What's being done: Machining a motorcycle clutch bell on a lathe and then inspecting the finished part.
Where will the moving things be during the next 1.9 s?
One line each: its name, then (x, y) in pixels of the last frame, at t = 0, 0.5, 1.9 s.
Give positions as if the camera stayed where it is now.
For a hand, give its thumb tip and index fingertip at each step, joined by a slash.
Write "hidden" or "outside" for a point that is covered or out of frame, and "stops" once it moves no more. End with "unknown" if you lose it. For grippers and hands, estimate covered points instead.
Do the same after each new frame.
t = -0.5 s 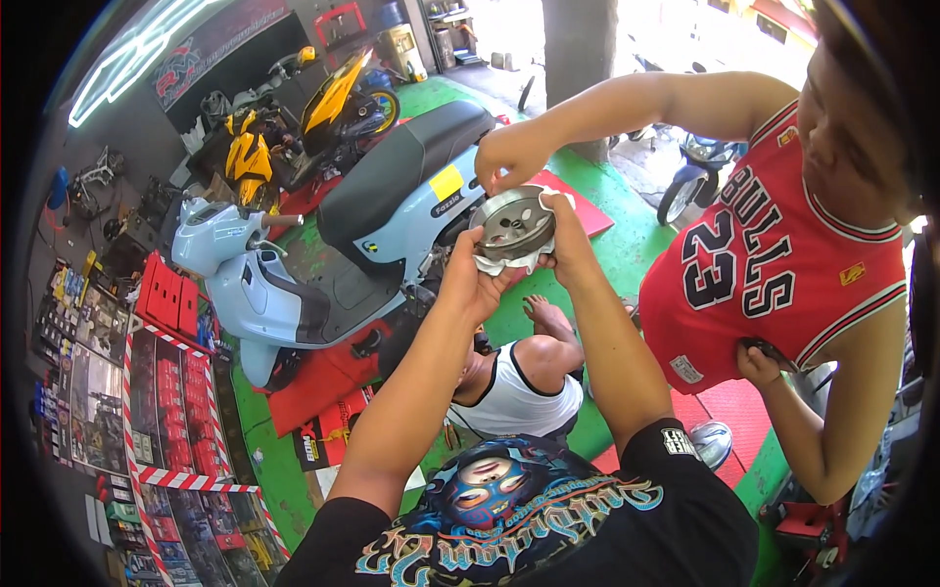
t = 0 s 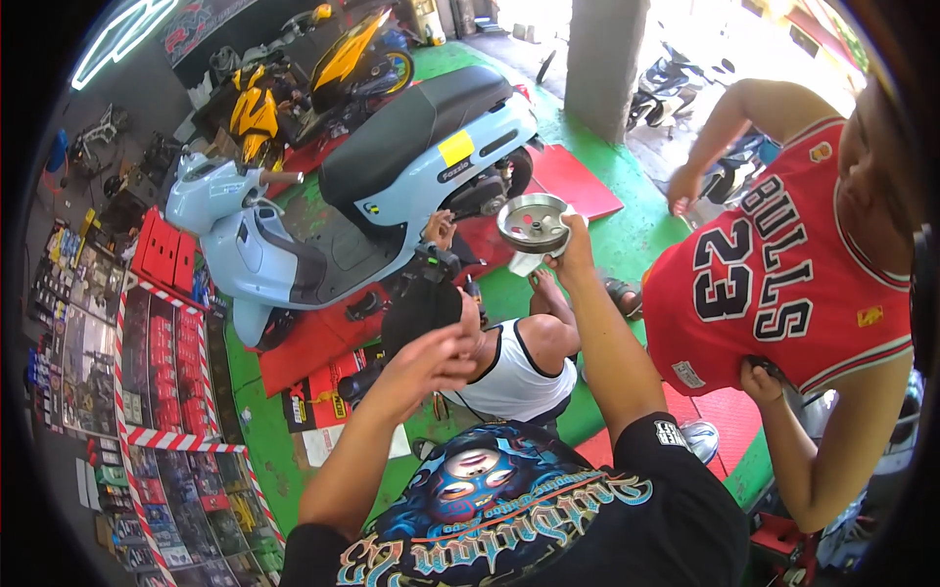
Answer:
round silver clutch bell: (535, 223) (541, 249) hidden
white rag: (526, 263) (536, 278) (659, 312)
left hand: (446, 343)/(463, 333) (375, 524)/(380, 531) (398, 467)/(393, 460)
right hand: (567, 220)/(548, 227) (558, 242)/(547, 245) (666, 323)/(665, 298)

